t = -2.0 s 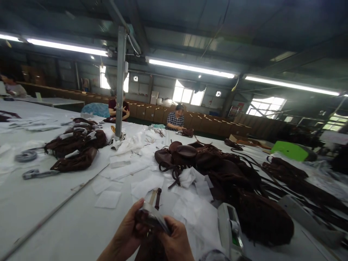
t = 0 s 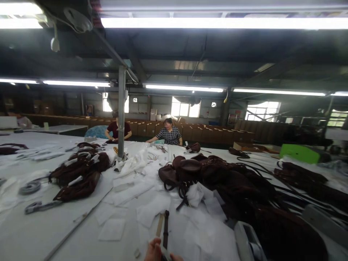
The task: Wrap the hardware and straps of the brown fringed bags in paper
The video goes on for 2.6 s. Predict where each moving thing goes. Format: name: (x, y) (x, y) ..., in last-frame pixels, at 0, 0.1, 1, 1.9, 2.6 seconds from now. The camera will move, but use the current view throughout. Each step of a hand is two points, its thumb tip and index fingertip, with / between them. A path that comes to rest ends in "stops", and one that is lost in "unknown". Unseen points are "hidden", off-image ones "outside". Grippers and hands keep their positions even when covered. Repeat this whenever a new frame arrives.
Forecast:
long strap in white paper sleeve: hidden outside outside (162, 258) outside

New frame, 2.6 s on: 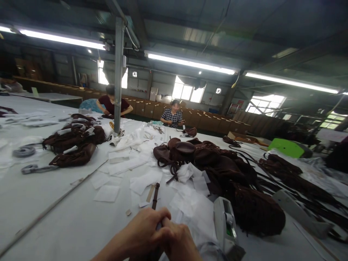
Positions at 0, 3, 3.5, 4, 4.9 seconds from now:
long strap in white paper sleeve: (159, 225) hidden hidden (160, 201) (167, 205)

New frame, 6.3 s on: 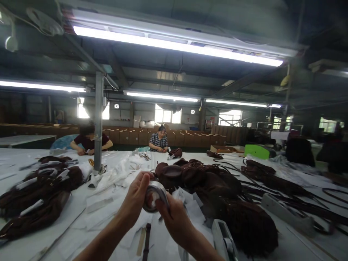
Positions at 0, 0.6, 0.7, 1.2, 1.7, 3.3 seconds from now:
long strap in white paper sleeve: (155, 196) (161, 216) (157, 226) (159, 238) (137, 221) outside
left hand: (150, 176)/(152, 177) (158, 196)/(158, 193) (170, 220)/(170, 211) (162, 216)/(160, 214) (143, 197)/(139, 199) (167, 241)/(164, 242)
right hand: (157, 200)/(155, 205) (155, 225)/(159, 224) (153, 240)/(158, 231) (156, 248)/(162, 242) outside outside

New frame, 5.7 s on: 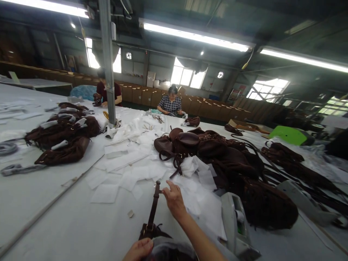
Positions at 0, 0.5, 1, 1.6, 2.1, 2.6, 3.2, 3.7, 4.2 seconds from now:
long strap in white paper sleeve: hidden (164, 258) outside outside outside outside outside outside outside
small tan cardboard strip: hidden (198, 222) outside (178, 257) (171, 259) (166, 258) outside outside outside
right hand: (164, 191)/(162, 191) (200, 226)/(193, 223) outside outside outside outside outside outside outside

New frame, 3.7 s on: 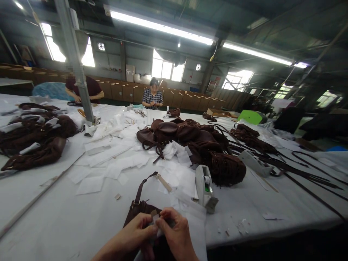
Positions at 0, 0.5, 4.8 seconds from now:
left hand: (160, 228)/(159, 234) (157, 210)/(158, 224) unknown
right hand: (158, 220)/(157, 219) (160, 230)/(154, 226) (218, 195)/(218, 201)

